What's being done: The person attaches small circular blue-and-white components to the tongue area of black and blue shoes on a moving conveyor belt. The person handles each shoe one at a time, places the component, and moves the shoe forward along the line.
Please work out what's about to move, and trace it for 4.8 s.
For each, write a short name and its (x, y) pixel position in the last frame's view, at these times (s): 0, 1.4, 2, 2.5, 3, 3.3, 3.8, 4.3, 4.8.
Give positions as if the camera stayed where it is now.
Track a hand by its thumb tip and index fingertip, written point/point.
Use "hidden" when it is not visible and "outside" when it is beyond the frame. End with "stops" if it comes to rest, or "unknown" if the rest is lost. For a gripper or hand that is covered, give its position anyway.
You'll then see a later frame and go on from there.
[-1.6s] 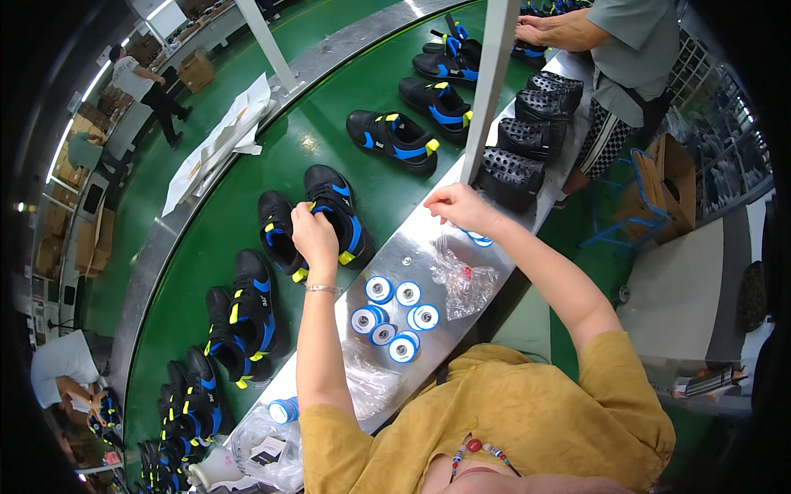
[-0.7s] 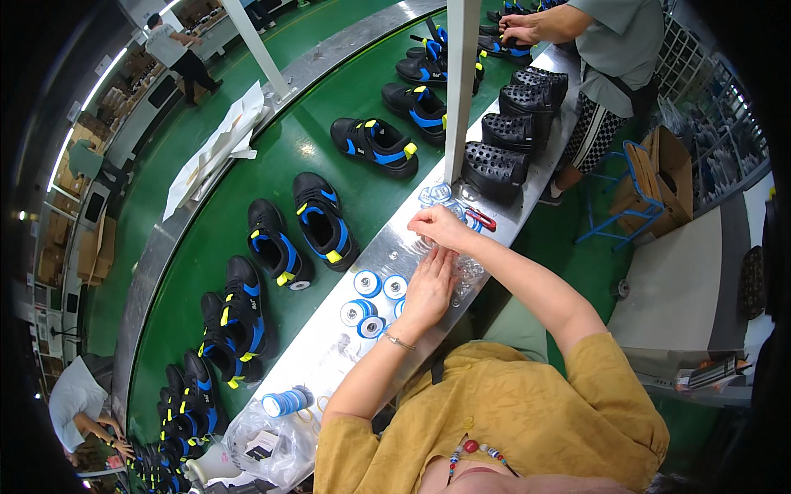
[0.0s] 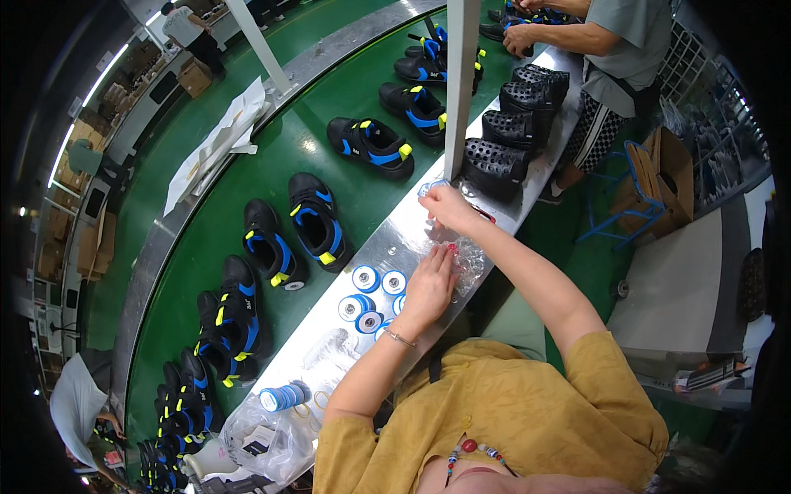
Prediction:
black and blue sneaker: (370, 146) (370, 146) (370, 146) (370, 146) (370, 146) (370, 146) (361, 133) (366, 130) (383, 109)
round blue and white tag: (393, 283) (404, 260) (399, 230) (399, 222) (401, 211) (402, 195) (422, 142) (407, 153) (391, 164)
left hand: (454, 276)/(451, 251) (404, 268)/(396, 248) (400, 234)/(387, 233) (404, 231)/(392, 231) (392, 210)/(392, 211) (391, 198)/(391, 201) (371, 173)/(374, 156) (375, 182)/(375, 182) (354, 172)/(356, 173)
right hand: (419, 199)/(426, 212) (417, 209)/(416, 210) (406, 229)/(407, 229) (401, 223)/(404, 224) (402, 213)/(403, 214) (403, 204)/(402, 204) (418, 163)/(420, 161) (394, 179)/(392, 177) (389, 164)/(385, 161)

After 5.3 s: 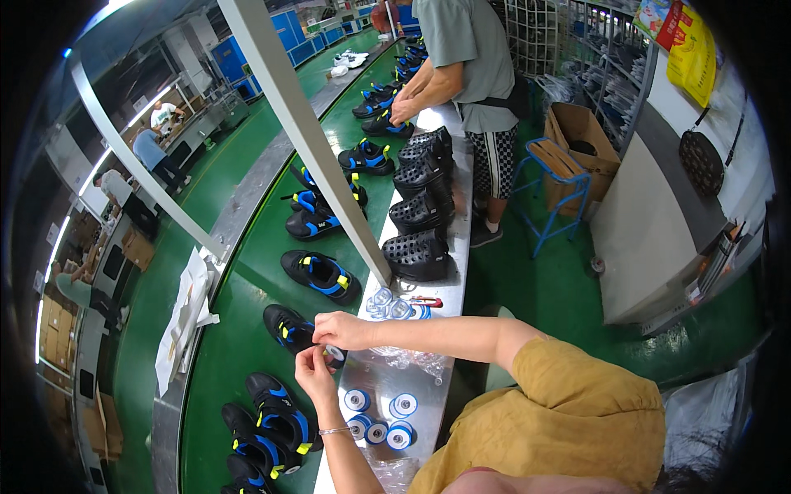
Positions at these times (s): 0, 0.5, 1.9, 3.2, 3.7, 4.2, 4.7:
round blue and white tag: (335, 354) (340, 355) (331, 405) stops
round blue and white tag: (357, 400) (357, 400) (357, 400) (357, 400) (357, 400) (357, 400) (366, 386)
left hand: (318, 346)/(320, 348) (326, 355)/(316, 340) (345, 369)/(340, 361) (424, 352)/(417, 332) (432, 348)/(423, 331) (404, 358)/(395, 343) (376, 381)/(364, 378)
right hand: (320, 341)/(317, 340) (323, 348)/(321, 345) (360, 344)/(356, 338) (381, 332)/(383, 329) (362, 311)/(366, 311) (367, 297)/(368, 299) (375, 320)/(378, 322)

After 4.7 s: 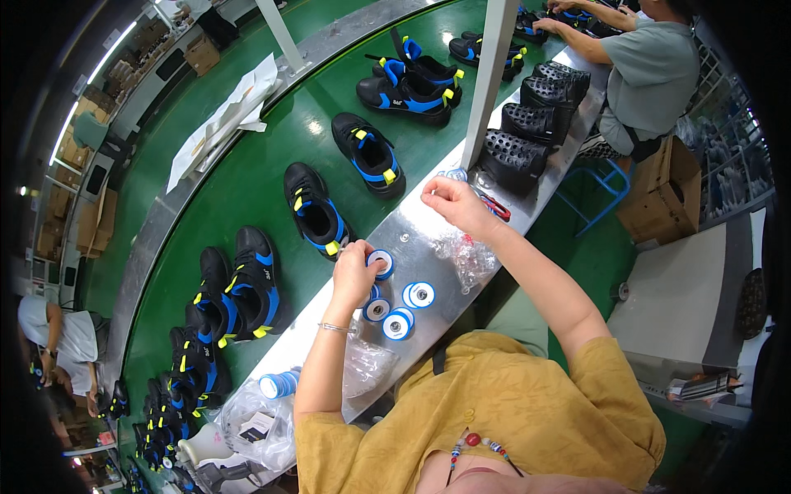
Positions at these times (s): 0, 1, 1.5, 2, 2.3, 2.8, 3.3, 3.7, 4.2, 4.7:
black and blue sneaker: (368, 154) (368, 154) (368, 154) (368, 154) (351, 151) (326, 175) stops
black and blue sneaker: (403, 96) (403, 96) (403, 96) (403, 96) (403, 96) (403, 96) (386, 129) (389, 143) (384, 146) (378, 149)
round blue and white tag: (379, 263) (386, 244) (399, 243) (412, 217) (435, 197) (449, 203) (435, 184) (426, 180) (413, 183) (401, 187)
left hand: (382, 263)/(371, 254) (388, 246)/(383, 246) (395, 236)/(399, 234) (397, 194)/(397, 203) (373, 187)/(369, 181) (438, 121)/(417, 97) (406, 168)/(388, 163) (400, 180)/(395, 180) (391, 181)/(392, 180) (378, 176)/(379, 176)
right hand: (423, 199)/(425, 203) (393, 241)/(399, 240) (394, 223)/(397, 223) (406, 204)/(411, 206) (432, 182)/(436, 186) (448, 191)/(449, 194) (432, 172)/(434, 175) (422, 171)/(423, 170) (418, 177)/(418, 176) (412, 174)/(411, 171)

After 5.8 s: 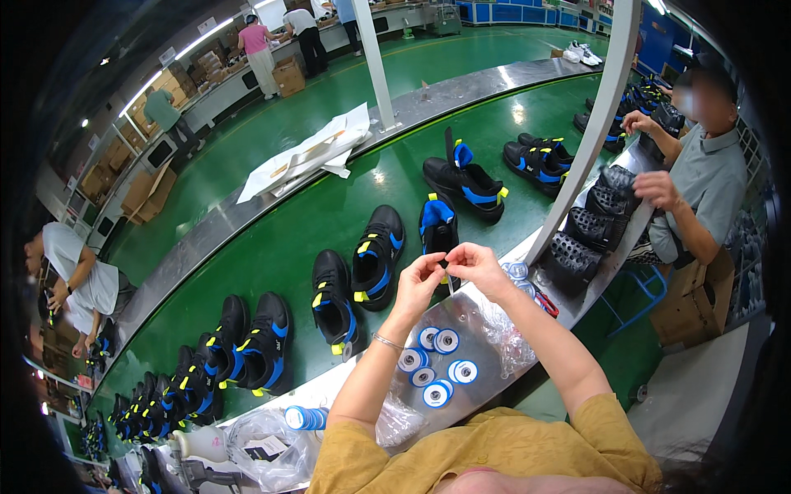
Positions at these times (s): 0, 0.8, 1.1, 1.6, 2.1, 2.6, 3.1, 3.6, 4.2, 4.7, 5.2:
left hand: (444, 271)/(446, 258) (446, 272)/(445, 253) (431, 255)/(428, 247) (424, 221)/(434, 211) (433, 238)/(426, 210) (417, 236)/(413, 229) (445, 241)/(437, 223) (449, 252)/(443, 231) (448, 258)/(426, 235) (442, 262)/(433, 231) (424, 256)/(413, 234)
right hand: (449, 268)/(448, 260) (450, 271)/(449, 261) (453, 266)/(453, 257) (449, 229)/(454, 209) (436, 234)/(432, 218) (438, 238)/(433, 233) (462, 250)/(454, 238) (467, 225)/(463, 220) (463, 247)/(452, 233) (455, 255)/(448, 240) (473, 206)/(469, 193)

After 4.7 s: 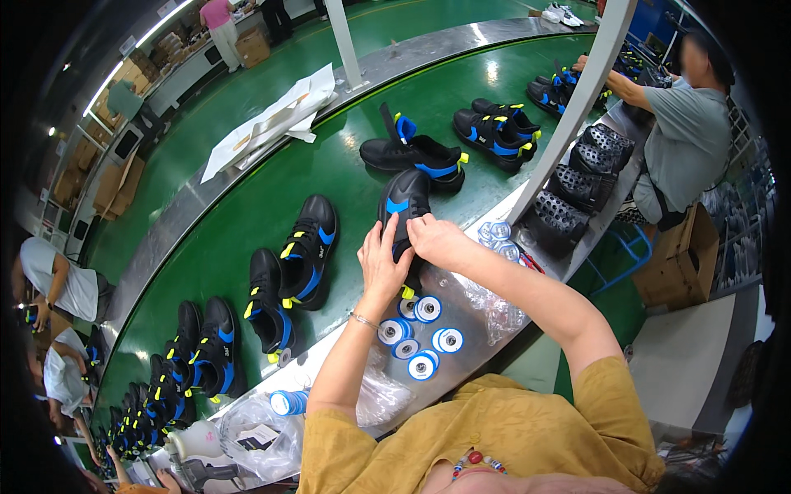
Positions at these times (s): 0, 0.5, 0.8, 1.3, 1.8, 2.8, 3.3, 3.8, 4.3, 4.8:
black and blue sneaker: (405, 225) (396, 219) (370, 226) (358, 218) stops
black and blue sneaker: (414, 158) (414, 158) (410, 155) (413, 193) (416, 200) (413, 200) (407, 201) (402, 200) stops
left hand: (408, 251)/(393, 216) (388, 244)/(374, 218) (360, 242)/(353, 232) (404, 195)/(386, 173) (390, 192)/(384, 172) (393, 203)/(395, 192) (395, 205)/(393, 194) (391, 207)/(387, 204) (395, 202)/(393, 189) (386, 212)/(387, 199)
right hand: (423, 243)/(414, 224) (444, 181)/(437, 165) (449, 180)/(445, 171) (416, 193)/(431, 176) (431, 194)/(426, 176) (420, 186)/(411, 186) (409, 195)/(401, 194) (401, 198)/(395, 191) (417, 195)/(409, 186) (410, 164)/(408, 170)

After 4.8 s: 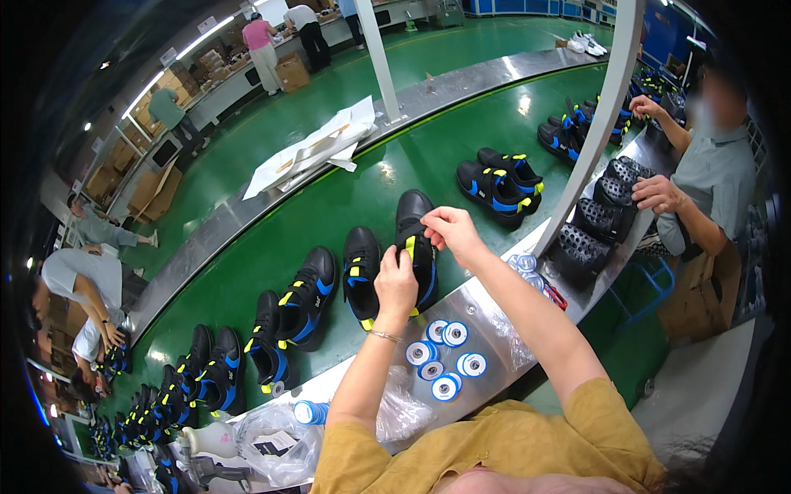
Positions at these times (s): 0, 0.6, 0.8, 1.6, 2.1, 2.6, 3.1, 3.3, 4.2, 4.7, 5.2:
black and blue sneaker: (415, 249) (405, 252) (403, 252) (395, 254) (400, 243) (403, 256) stops
left hand: (401, 264)/(402, 251) (375, 281)/(378, 265) (372, 280)/(374, 266) (370, 264)/(369, 253) (418, 257)/(417, 246) (525, 328)/(525, 300) (524, 332)/(524, 302) (527, 331)/(526, 301) (532, 327)/(530, 301) (531, 322)/(532, 295) (532, 320)/(536, 292)
right hand: (425, 217)/(423, 222) (421, 257)/(424, 259) (415, 265)/(420, 265) (475, 256)/(483, 261) (494, 287)/(495, 277) (501, 278)/(499, 276) (503, 257)/(505, 257) (503, 263)/(506, 261) (509, 274)/(516, 270) (508, 262)/(509, 265) (505, 223)/(507, 227)

